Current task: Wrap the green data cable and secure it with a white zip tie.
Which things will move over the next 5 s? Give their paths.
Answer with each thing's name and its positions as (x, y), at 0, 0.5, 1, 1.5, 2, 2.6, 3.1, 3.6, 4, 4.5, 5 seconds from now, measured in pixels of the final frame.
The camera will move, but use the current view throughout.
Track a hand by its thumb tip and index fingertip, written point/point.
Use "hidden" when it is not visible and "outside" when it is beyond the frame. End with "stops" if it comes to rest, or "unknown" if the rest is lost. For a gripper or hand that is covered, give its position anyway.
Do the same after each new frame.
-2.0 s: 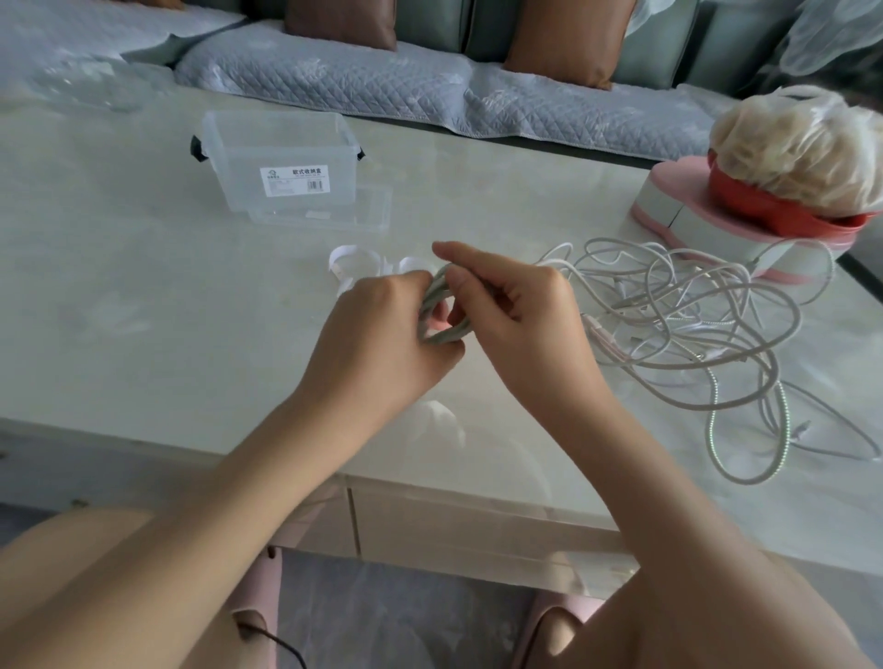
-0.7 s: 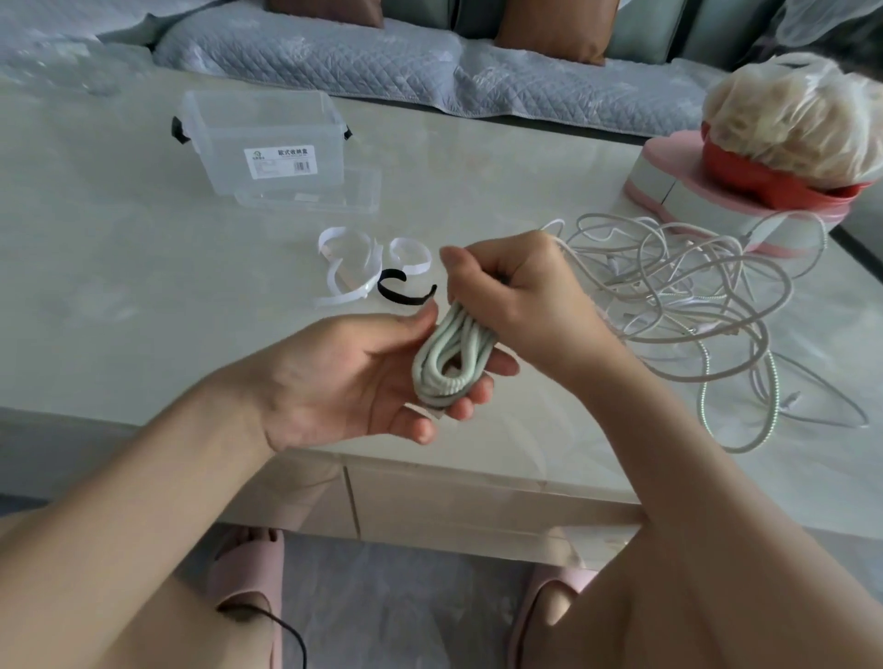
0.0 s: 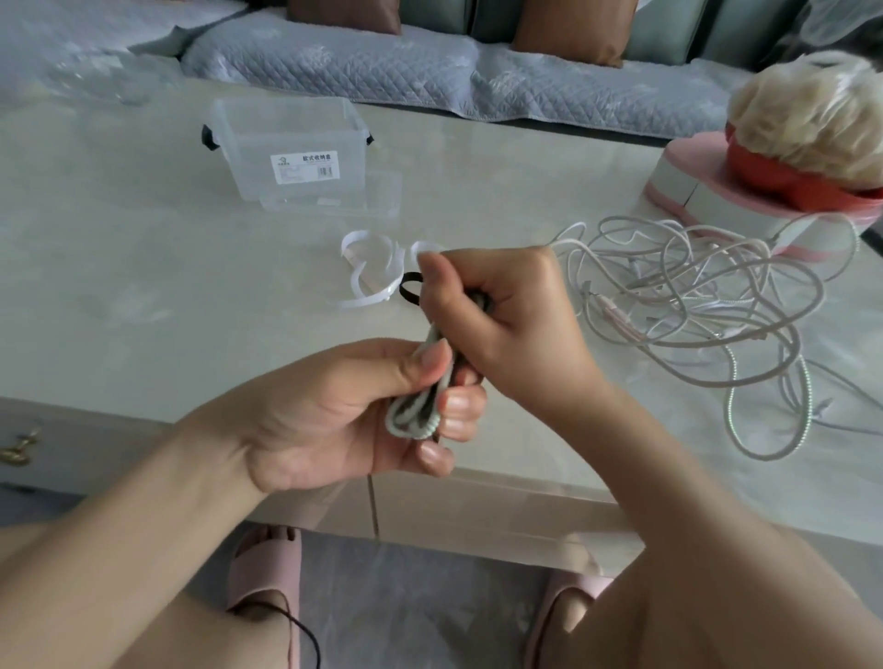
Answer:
green braided data cable: (425, 389) (478, 349) (289, 224) (231, 210) (315, 205) (456, 243) (405, 225) (434, 231) (452, 230) (441, 222) (432, 272)
white cable tie strap: (424, 252) (424, 252) (408, 254) (395, 256) (481, 226) (515, 233) (568, 215) (532, 196) (502, 212) (464, 241) (455, 269)
left hand: (466, 358)/(474, 396) (517, 315)/(509, 355) (310, 215)/(324, 246) (251, 197)/(259, 227) (333, 191)/(345, 221) (472, 243)/(485, 272) (410, 239)/(417, 266) (448, 232)/(461, 266) (463, 234)/(475, 238) (452, 216)/(436, 222) (457, 244)/(429, 253)
right hand: (425, 252)/(462, 321) (467, 223)/(481, 290) (400, 292)/(378, 288) (411, 246)/(382, 236) (482, 226)/(497, 184) (512, 226)/(521, 164) (568, 200)/(593, 151) (520, 210)/(520, 203) (490, 224)/(497, 260) (470, 259)/(471, 249) (452, 285)/(457, 274)

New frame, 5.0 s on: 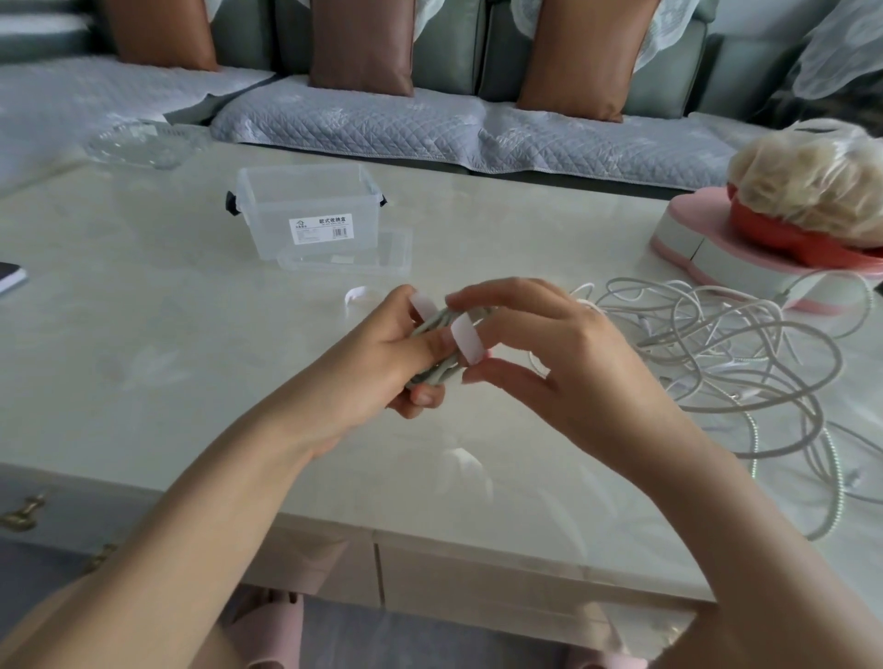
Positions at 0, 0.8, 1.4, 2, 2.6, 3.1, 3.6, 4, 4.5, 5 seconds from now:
green braided data cable: (441, 345) (454, 354) (450, 361) (475, 343) (461, 361) (451, 360) (462, 357) (469, 355) (489, 343) (500, 330)
white cable tie strap: (465, 338) (470, 315) (456, 325) (462, 321) (453, 336) (456, 329) (455, 314) (452, 309) (463, 300) (471, 290)
left hand: (467, 318)/(439, 325) (450, 313)/(459, 339) (452, 329)/(455, 338) (477, 321)/(481, 311) (461, 327)/(462, 329) (470, 324)/(472, 322) (462, 310)/(471, 325) (468, 318)/(477, 323) (468, 306)/(458, 321) (478, 300)/(468, 320)
right hand: (462, 359)/(467, 347) (460, 354)/(479, 342) (451, 358)/(466, 343) (463, 345)/(471, 316) (460, 367)/(472, 343) (463, 348)/(463, 326) (463, 354)/(482, 331) (468, 336)/(473, 335) (469, 330)/(491, 337) (475, 328)/(494, 293)

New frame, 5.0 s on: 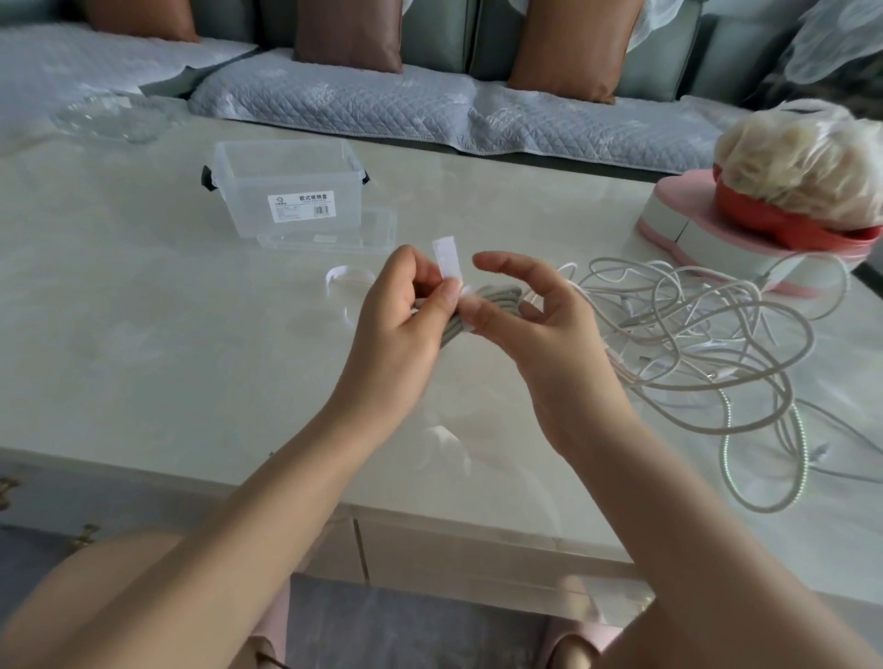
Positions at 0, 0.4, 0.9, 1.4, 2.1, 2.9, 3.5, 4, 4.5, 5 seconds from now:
green braided data cable: (477, 306) (474, 311) (450, 336) (441, 320) (435, 324) (465, 308) (440, 327) (442, 324) (447, 315) (445, 313)
white cable tie strap: (448, 266) (441, 264) (446, 286) (426, 268) (439, 293) (456, 281) (433, 309) (435, 310) (451, 303) (462, 316)
left hand: (456, 276)/(444, 296) (451, 280)/(444, 301) (458, 311)/(451, 299) (439, 295)/(432, 281) (451, 297)/(436, 280) (461, 282)/(452, 291) (437, 292)/(438, 289) (433, 293)/(448, 307) (442, 290)/(459, 293) (472, 305)/(463, 289)
right hand: (452, 305)/(471, 269) (452, 310)/(481, 311) (452, 326)/(476, 317) (437, 324)/(449, 303) (430, 334)/(446, 297) (451, 315)/(471, 299) (432, 365)/(452, 318) (436, 325)/(448, 313) (452, 310)/(462, 314) (478, 302)/(462, 328)

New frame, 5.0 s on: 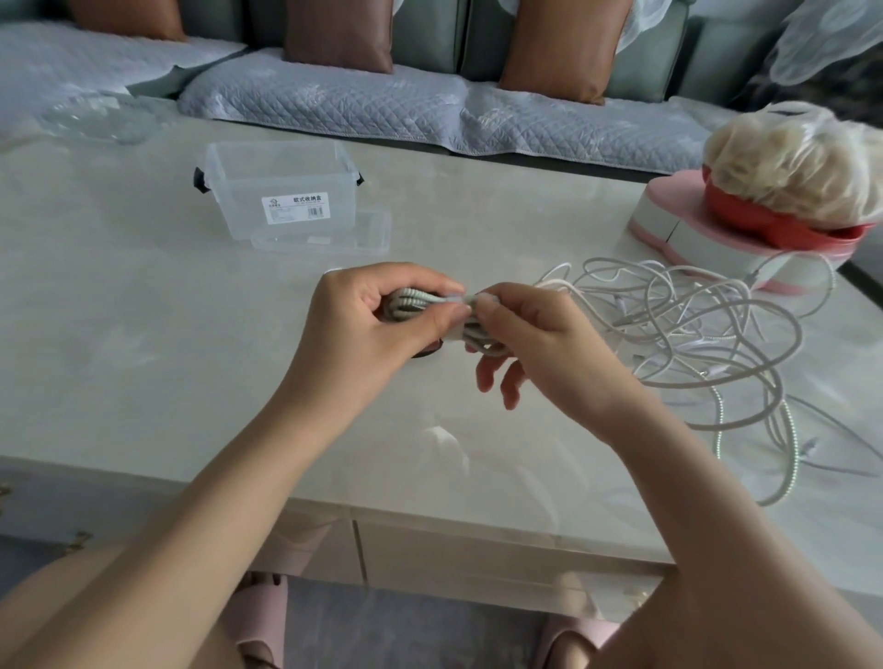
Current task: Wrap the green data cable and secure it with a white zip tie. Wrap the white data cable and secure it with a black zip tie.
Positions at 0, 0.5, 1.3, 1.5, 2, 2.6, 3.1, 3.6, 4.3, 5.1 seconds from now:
green braided data cable: (444, 314) (419, 354) (279, 303) (271, 308) (251, 323) stops
white cable tie strap: (459, 317) (429, 354) (333, 332) (312, 327) (263, 316) stops
thick white data cable: (711, 352) (711, 352) (711, 352) (711, 352) (711, 352) (711, 352) (741, 373) (853, 314) (525, 194) (327, 383)
thin white cable: (607, 288) (607, 288) (607, 288) (550, 302) (525, 256) (531, 293) (546, 277) (502, 375) stops
left hand: (470, 306)/(461, 291) (438, 337)/(435, 335) (245, 344)/(267, 325) (294, 336)/(303, 306) (514, 327)/(509, 283) (488, 328)/(467, 358) (499, 335)/(500, 316) (598, 281)/(617, 333) (380, 206)/(444, 189) (333, 235)/(366, 242)
right hand: (476, 303)/(460, 329) (457, 334)/(444, 281) (537, 369)/(543, 338) (564, 370)/(546, 348) (514, 285)/(507, 265) (701, 336)/(651, 312) (631, 429)/(618, 411) (701, 296)/(696, 294) (559, 312)/(554, 319) (386, 403)/(344, 407)

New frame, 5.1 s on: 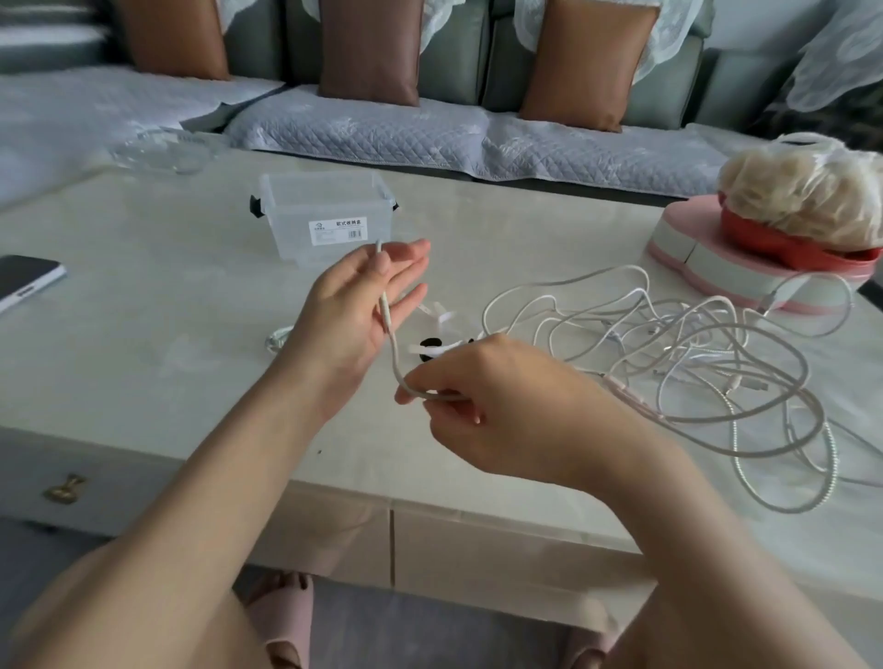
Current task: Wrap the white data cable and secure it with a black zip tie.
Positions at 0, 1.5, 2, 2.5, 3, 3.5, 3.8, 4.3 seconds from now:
thick white data cable: (403, 370) (549, 367) (495, 311) (497, 338) (487, 352) (501, 330) (507, 321) (511, 324)
left hand: (387, 255)/(415, 261) (534, 352)/(542, 384) (471, 260)/(505, 295) (511, 332)/(527, 359) (495, 305)/(511, 378) (512, 293)/(515, 324) (507, 279)/(524, 319) (496, 292)/(512, 337)
right hand: (434, 398)/(396, 402) (497, 295)/(487, 315) (498, 302)/(503, 281) (490, 312)/(489, 309) (490, 315)/(454, 322) (504, 290)/(498, 301) (517, 292)/(520, 297) (508, 294)/(502, 297)

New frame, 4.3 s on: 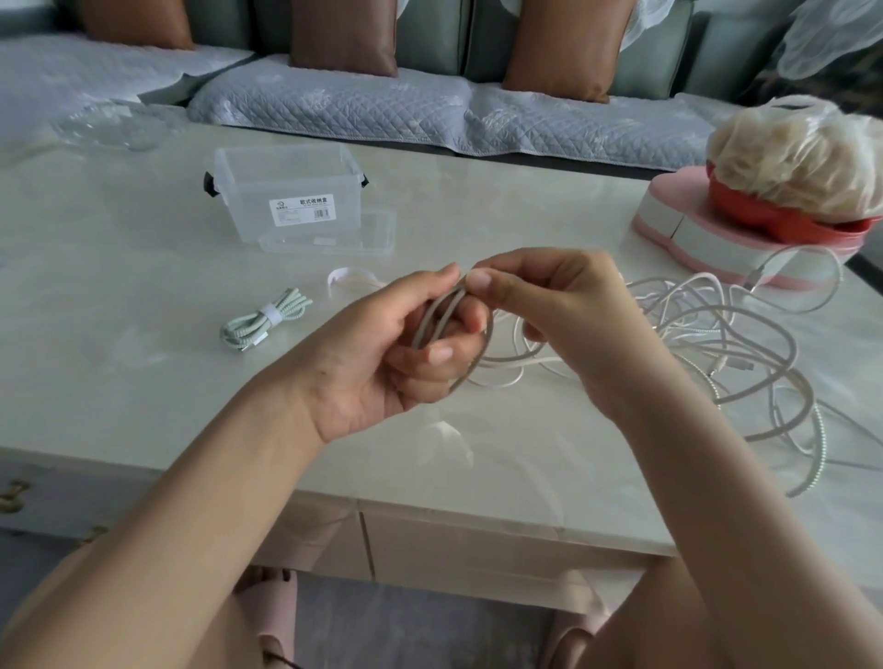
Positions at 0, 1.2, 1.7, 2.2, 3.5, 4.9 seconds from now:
thick white data cable: (446, 317) (413, 290) (354, 276) (385, 299) (387, 374) (370, 272)
left hand: (458, 274)/(472, 327) (378, 204)/(434, 221) (300, 181)/(351, 153) (393, 215)/(415, 181) (418, 346)/(444, 426) (324, 176)/(369, 174)
right hand: (472, 277)/(465, 280) (434, 298)/(434, 333) (436, 365)/(391, 316) (441, 313)/(401, 303) (449, 337)/(393, 317) (441, 345)/(422, 324)

